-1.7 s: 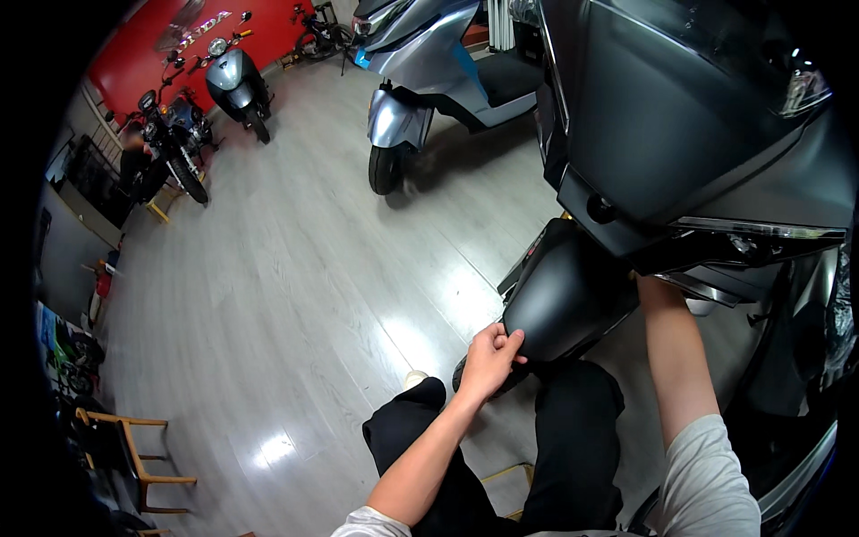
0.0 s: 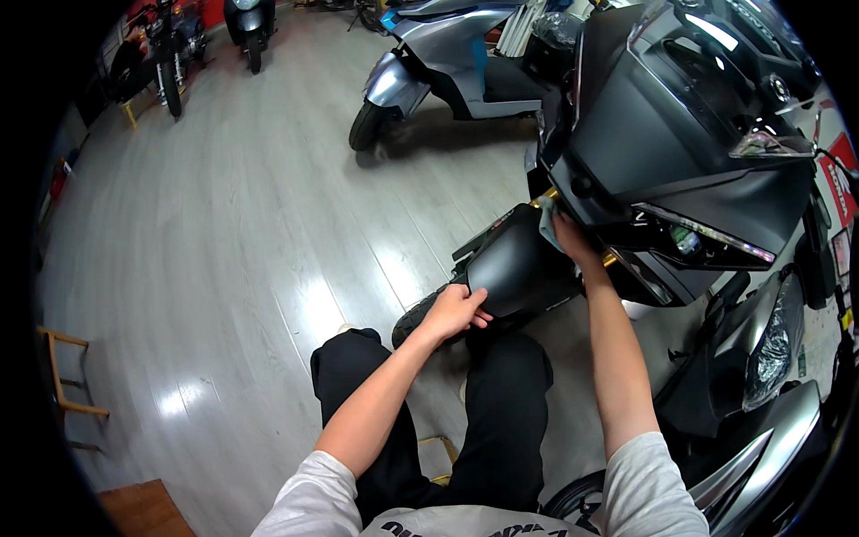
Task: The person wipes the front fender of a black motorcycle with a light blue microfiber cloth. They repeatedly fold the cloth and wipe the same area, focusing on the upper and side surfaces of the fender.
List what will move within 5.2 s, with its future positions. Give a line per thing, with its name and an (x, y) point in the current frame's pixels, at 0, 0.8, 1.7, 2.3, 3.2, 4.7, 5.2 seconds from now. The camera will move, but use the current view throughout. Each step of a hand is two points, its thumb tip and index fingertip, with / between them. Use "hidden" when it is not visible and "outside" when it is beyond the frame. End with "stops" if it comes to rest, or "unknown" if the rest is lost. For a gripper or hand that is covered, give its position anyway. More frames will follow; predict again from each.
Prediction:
light blue microfiber cloth: (548, 224) hidden hidden (516, 220) (473, 268) (546, 236) (492, 275)
left hand: (486, 288)/(482, 307) (487, 298)/(471, 320) (490, 288)/(475, 316) (487, 291)/(468, 316) (487, 305)/(469, 321) (478, 274)/(477, 298) (451, 286)/(461, 301)
right hand: (554, 213)/(557, 210) (563, 209)/(572, 205) (573, 217)/(578, 218) (521, 213)/(520, 205) (463, 262)/(473, 262) (556, 231)/(561, 221) (467, 286)/(478, 255)

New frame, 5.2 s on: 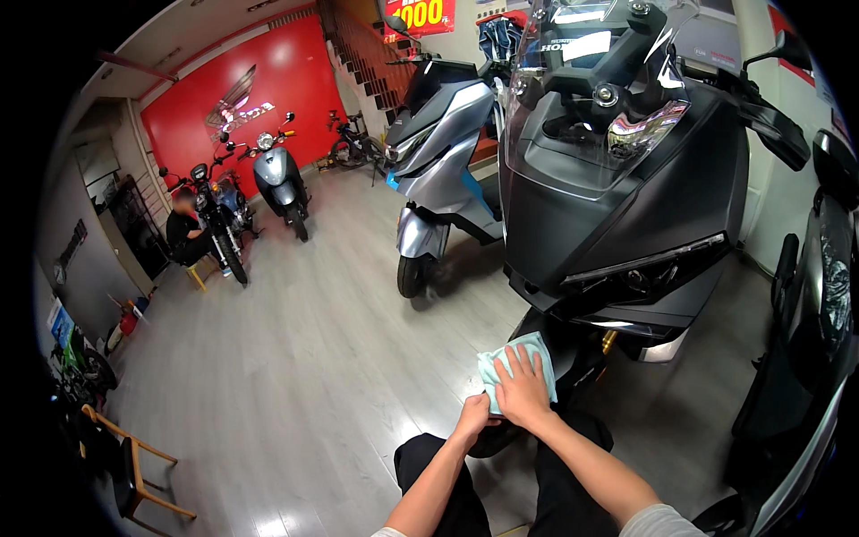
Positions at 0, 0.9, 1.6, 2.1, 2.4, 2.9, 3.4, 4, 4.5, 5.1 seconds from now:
light blue microfiber cloth: (517, 372) (577, 349) (591, 371) (569, 403) (566, 389) (548, 353) (548, 343) (502, 421) (504, 416) (520, 402)
left hand: (490, 389)/(504, 399) (476, 391)/(482, 409) (470, 460)/(471, 455) outside outside outside outside (466, 428)/(460, 417) (467, 436)/(466, 433) (488, 406)/(486, 402)
right hand: (498, 386)/(501, 360) (580, 351)/(591, 330) (591, 374)/(604, 368) (573, 396)/(560, 401) (583, 377)/(573, 384) (527, 359)/(541, 330) (537, 339)/(540, 334) (543, 392)/(503, 389) (539, 410)/(513, 406) (547, 380)/(542, 374)

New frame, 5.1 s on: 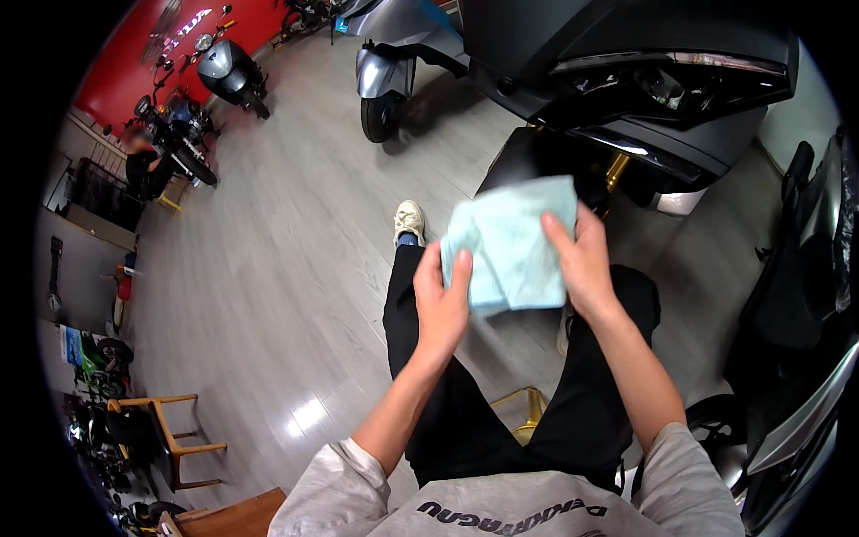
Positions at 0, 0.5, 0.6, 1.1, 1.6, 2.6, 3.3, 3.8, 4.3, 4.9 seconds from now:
light blue microfiber cloth: (510, 246) (538, 172) (541, 171) (536, 181) (535, 195) (505, 167) (510, 182) (512, 172) (530, 159) (524, 162)
left hand: (468, 252)/(466, 245) (489, 215)/(485, 206) (504, 203)/(495, 188) (496, 195)/(486, 192) (488, 187)/(480, 176) (487, 185)/(488, 187) (500, 184)/(497, 199) (509, 173)/(501, 203) (513, 180)/(498, 188) (490, 193)/(489, 190)
right hand: (545, 216)/(538, 208) (541, 182)/(550, 151) (537, 184)/(544, 157) (534, 193)/(540, 167) (513, 204)/(514, 167) (503, 154)/(514, 151) (496, 179)/(507, 169) (502, 171)/(513, 160) (531, 166)/(533, 135) (529, 166)/(534, 139)

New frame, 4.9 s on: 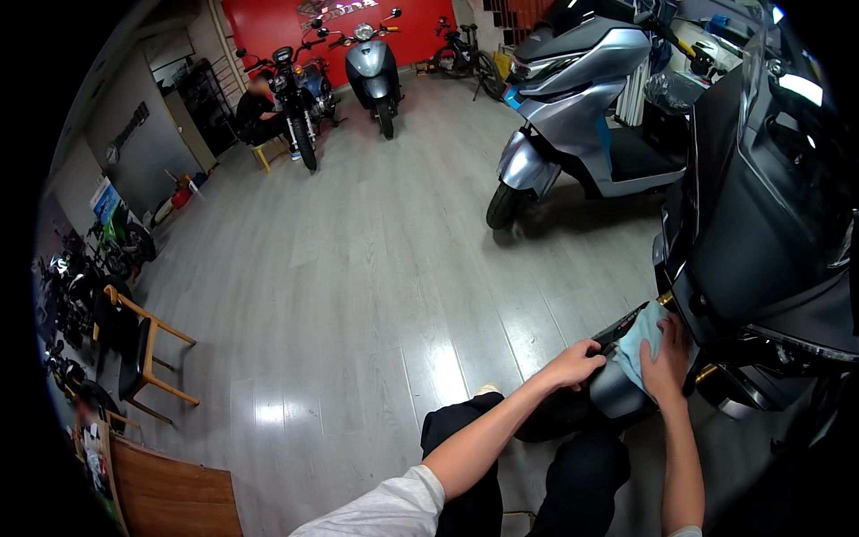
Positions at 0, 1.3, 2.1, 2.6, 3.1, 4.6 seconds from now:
light blue microfiber cloth: (643, 342) (615, 389) (614, 388) (633, 375) hidden (598, 336)
left hand: (604, 357)/(599, 349) (621, 349)/(623, 343) (609, 335)/(611, 339) (608, 336)/(608, 334) (614, 363)/(605, 346) (615, 360)/(609, 346)
right hand: (646, 348)/(660, 325) (622, 358)/(633, 353) (634, 386)/(641, 369) (625, 372)/(648, 348) (665, 339)/(669, 333) (603, 332)/(609, 334)

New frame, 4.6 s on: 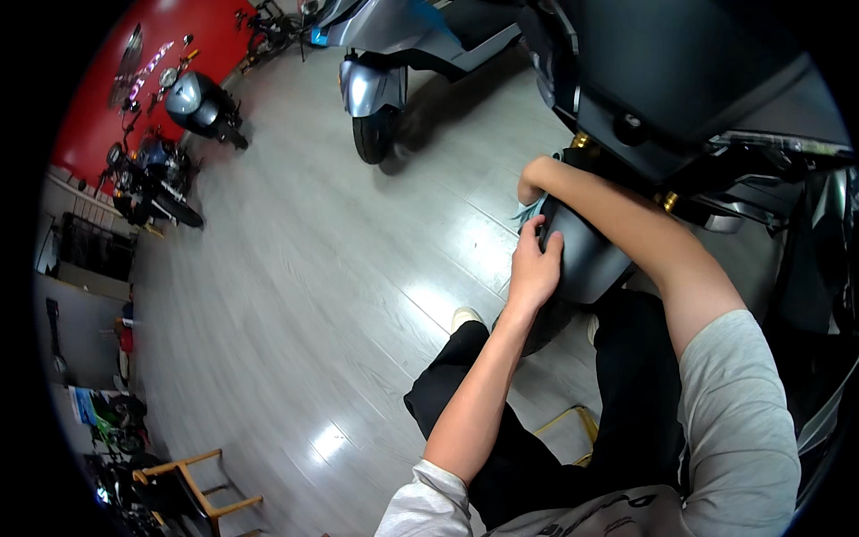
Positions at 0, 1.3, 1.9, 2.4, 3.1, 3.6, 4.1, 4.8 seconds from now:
light blue microfiber cloth: (529, 209) hidden hidden hidden (608, 155) (631, 210) (595, 286) (597, 196)
left hand: (557, 231)/(542, 217) (573, 241)/(538, 223) (585, 248)/(539, 223) (579, 241)/(531, 221) (578, 234)/(534, 218) (570, 232)/(530, 214) (552, 239)/(516, 223) (508, 235)/(517, 239)

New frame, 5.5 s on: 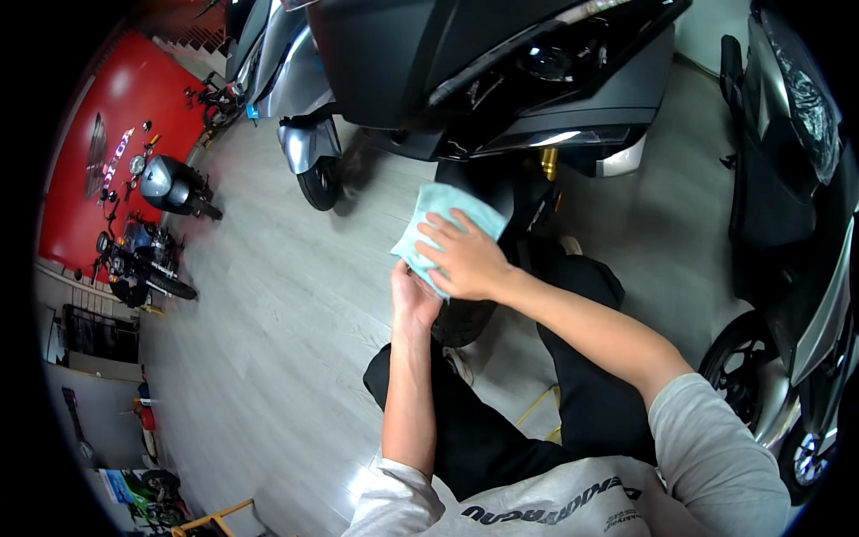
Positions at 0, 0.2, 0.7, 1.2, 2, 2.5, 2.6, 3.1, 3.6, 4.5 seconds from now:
light blue microfiber cloth: (446, 235) (484, 185) (451, 246) (464, 207) (458, 233) (456, 229) (457, 229) (457, 228) (458, 227) (469, 212)
left hand: (405, 252)/(429, 237) (406, 255)/(437, 247) (408, 252)/(431, 239) (419, 246)/(440, 248) (418, 240)/(407, 235) (426, 244)/(416, 237) (427, 242)/(415, 232) (428, 241)/(423, 237) (420, 231)/(422, 236) (415, 229)/(419, 236)
right hand: (433, 275)/(420, 244) (459, 199)/(456, 173) (440, 280)/(425, 256) (458, 204)/(454, 180) (482, 194)/(483, 174) (482, 183)/(479, 174) (481, 188)/(480, 181) (482, 188)/(483, 177) (481, 180)/(480, 177) (438, 259)/(432, 231)

